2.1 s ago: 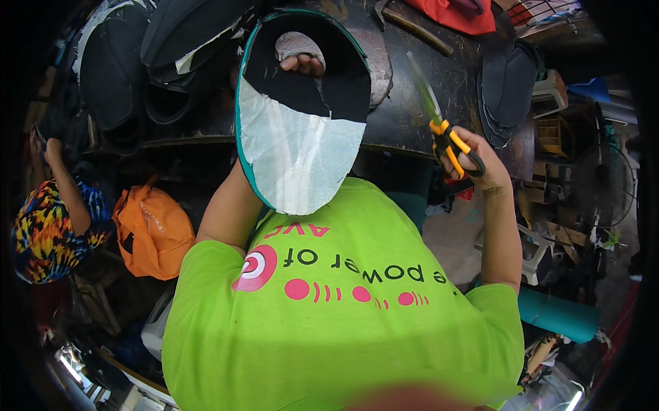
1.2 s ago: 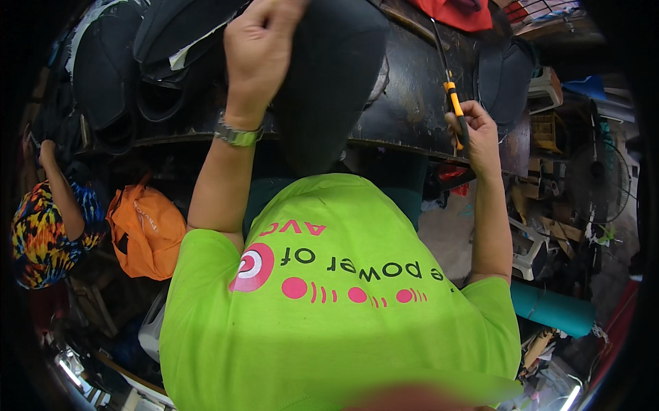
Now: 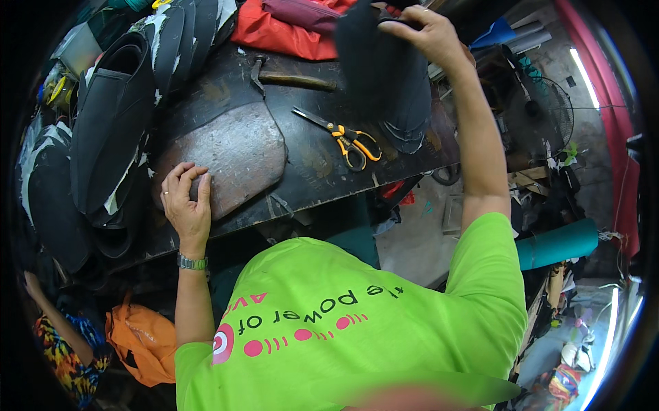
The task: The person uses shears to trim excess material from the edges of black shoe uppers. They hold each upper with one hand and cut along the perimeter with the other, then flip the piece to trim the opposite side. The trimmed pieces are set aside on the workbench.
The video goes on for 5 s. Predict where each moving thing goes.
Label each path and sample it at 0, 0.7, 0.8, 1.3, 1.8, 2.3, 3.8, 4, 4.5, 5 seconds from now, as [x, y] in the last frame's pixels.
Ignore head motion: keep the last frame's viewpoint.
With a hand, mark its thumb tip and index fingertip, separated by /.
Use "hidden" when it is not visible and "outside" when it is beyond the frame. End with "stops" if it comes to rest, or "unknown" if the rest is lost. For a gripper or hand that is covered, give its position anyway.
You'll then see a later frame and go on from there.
orange and black shears: [338, 132] [338, 132] [338, 132] [338, 132] [338, 132] [338, 132] [338, 132] [338, 132] [338, 132] [327, 122]
black shoe upper with teal edge: [373, 57] [400, 82] [398, 85] [402, 90] stops
black shoe upper with white lining: [111, 123] [111, 123] [111, 123] [111, 123] [113, 130] [253, 161] [265, 182] [268, 181] [268, 183] [251, 181]
left hand: [206, 178]/[202, 172] [209, 178]/[204, 173] [209, 180]/[203, 173] [159, 187]/[154, 181] [144, 74]/[135, 65] [245, 216]/[243, 212] [226, 124]/[239, 115] [227, 120]/[233, 108] [246, 160]/[247, 141] [230, 149]/[229, 135]
right hand: [386, 29]/[408, 30] [390, 64]/[422, 48] [390, 63]/[422, 46] [369, 110]/[377, 90] [348, 145]/[350, 123] [346, 144]/[348, 126] [310, 114]/[295, 114] [310, 117]/[309, 111] [294, 119]/[294, 111] [322, 130]/[330, 119]

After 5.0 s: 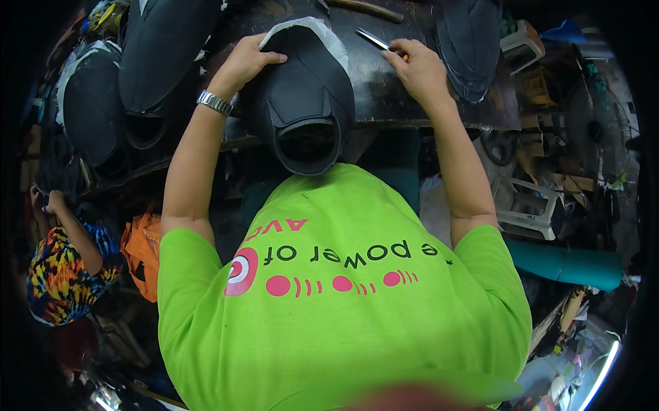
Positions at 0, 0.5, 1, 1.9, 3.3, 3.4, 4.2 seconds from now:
orange and black shears: [391, 49] [405, 63] [357, 119] [402, 42] [357, 122] [357, 122] [361, 128]
black shoe upper with white lining: [304, 98] [287, 98] [284, 96] [296, 105] [279, 94] [279, 95] hidden
left hand: [286, 58]/[288, 47] [237, 52]/[236, 36] [224, 55]/[223, 38] [253, 59]/[254, 37] [220, 52]/[213, 32] [219, 53]/[212, 32] unknown
right hand: [385, 54]/[394, 47] [419, 86]/[427, 76] [366, 154]/[361, 140] [361, 87]/[367, 64] [355, 155]/[346, 129] [355, 154]/[347, 130] [360, 162]/[351, 138]

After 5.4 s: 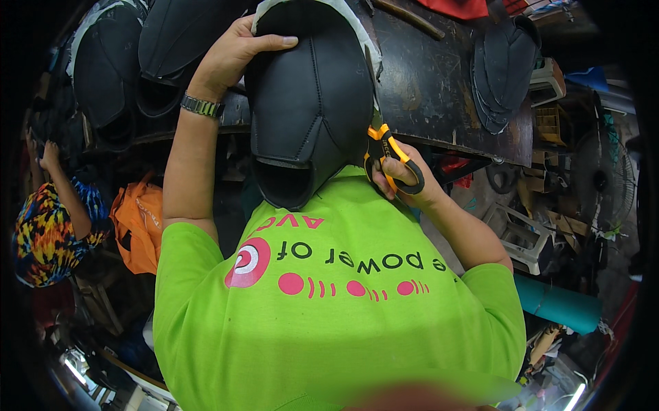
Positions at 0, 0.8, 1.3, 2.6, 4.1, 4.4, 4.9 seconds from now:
orange and black shears: [378, 132] [380, 129] [380, 128] [388, 128] [385, 127] [394, 133] [411, 138]
black shoe upper with white lining: [311, 101] [310, 103] [313, 107] [321, 103] [308, 118] [302, 123] [307, 132]
left hand: [292, 43]/[296, 31] [308, 47]/[315, 41] [319, 54]/[328, 44] [320, 45]/[330, 35] [323, 70]/[339, 55] [326, 82]/[339, 67] [339, 100]/[350, 86]
right hand: [379, 162]/[371, 159] [386, 157]/[374, 156] [395, 163]/[360, 145] [371, 162]/[373, 145] [380, 162]/[373, 146] [396, 163]/[387, 153] [421, 168]/[398, 147]

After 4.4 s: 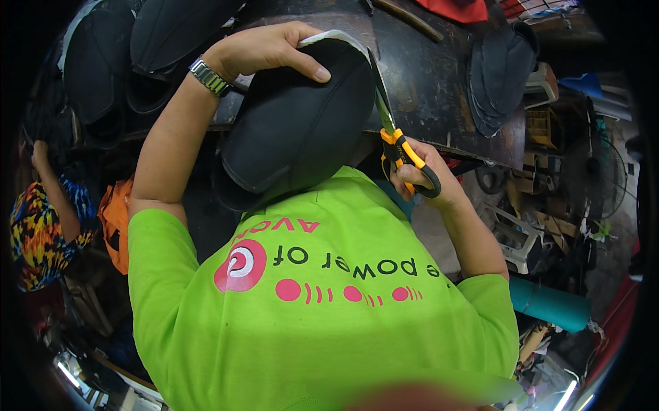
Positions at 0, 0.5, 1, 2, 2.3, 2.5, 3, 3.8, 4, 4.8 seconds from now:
orange and black shears: [392, 136] [409, 141] [422, 144] [400, 140] [394, 136] [393, 138] [392, 143] [396, 157] [396, 164] [393, 152]
black shoe upper with white lining: [299, 123] [304, 133] [314, 132] [321, 81] [300, 68] [300, 70] [294, 69] [297, 62] stops
left hand: [325, 82]/[339, 67] [338, 101]/[349, 86] [354, 109]/[361, 100] [360, 88]/[385, 72] [360, 113]/[386, 80] [363, 129]/[387, 84] [339, 125]/[376, 92] [339, 107]/[370, 85] [340, 106]/[368, 83] [345, 109]/[363, 93]
right hand: [394, 167]/[384, 155] [418, 173]/[395, 149] [434, 180]/[413, 155] [402, 158]/[397, 171] [403, 147]/[390, 160] [405, 146]/[387, 161] [400, 160]/[387, 171] [405, 173]/[392, 185] [403, 178]/[393, 188] [404, 165]/[391, 179]

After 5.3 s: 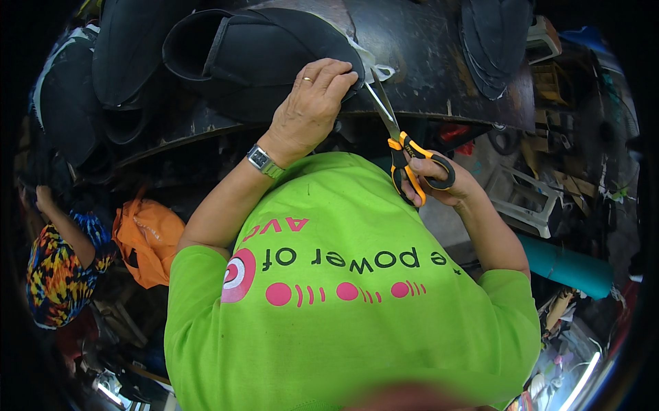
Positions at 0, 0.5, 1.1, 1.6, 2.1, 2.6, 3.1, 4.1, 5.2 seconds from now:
orange and black shears: [397, 141] [385, 120] [384, 122] [380, 117] [379, 118] [376, 122] [371, 124] [361, 122] [372, 78]
black shoe upper with white lining: [263, 51] [264, 54] [265, 55] [266, 61] [270, 68] [266, 75] [260, 80] [259, 86] [262, 93]
left hand: [329, 98]/[353, 73] [335, 93]/[355, 76] [334, 94]/[355, 77] [330, 106]/[351, 90] [322, 124]/[350, 107] [319, 137]/[341, 123] [313, 149]/[332, 135] [313, 161]/[327, 149] [312, 170]/[322, 163]
right hand: [409, 155]/[398, 170] [402, 130]/[388, 150] [392, 139]/[391, 155] [393, 128]/[383, 144] [394, 128]/[382, 144] [390, 132]/[379, 150] [384, 140]/[376, 154] [366, 149]/[364, 151] [355, 121]/[356, 110]

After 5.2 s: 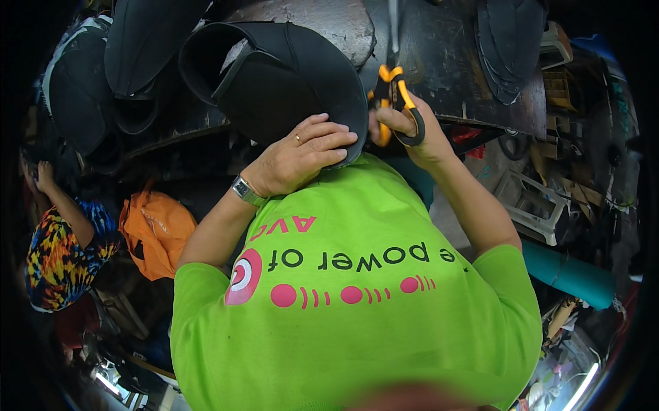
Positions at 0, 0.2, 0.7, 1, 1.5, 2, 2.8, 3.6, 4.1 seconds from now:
orange and black shears: [390, 75] [381, 60] [372, 61] [358, 62] [383, 110] [372, 132] [369, 142] [376, 107] [366, 110]
black shoe upper with white lining: [280, 84] [283, 91] [271, 101] [264, 110] [246, 108] [236, 119] [234, 129] [255, 124] [263, 124]
left hand: [327, 164]/[338, 157] [319, 170]/[325, 157] [242, 98]/[248, 96] [227, 114]/[252, 82] [229, 147]/[236, 114] [249, 161]/[251, 134] [251, 166]/[254, 145] [286, 161]/[289, 143] [299, 161]/[298, 143]
right hand: [372, 116]/[373, 106] [349, 108]/[356, 77] [331, 122]/[342, 76] [318, 133]/[327, 80] [385, 160]/[385, 125] [380, 184]/[394, 139] [375, 190]/[400, 156] [382, 147]/[407, 114] [384, 143]/[400, 125]

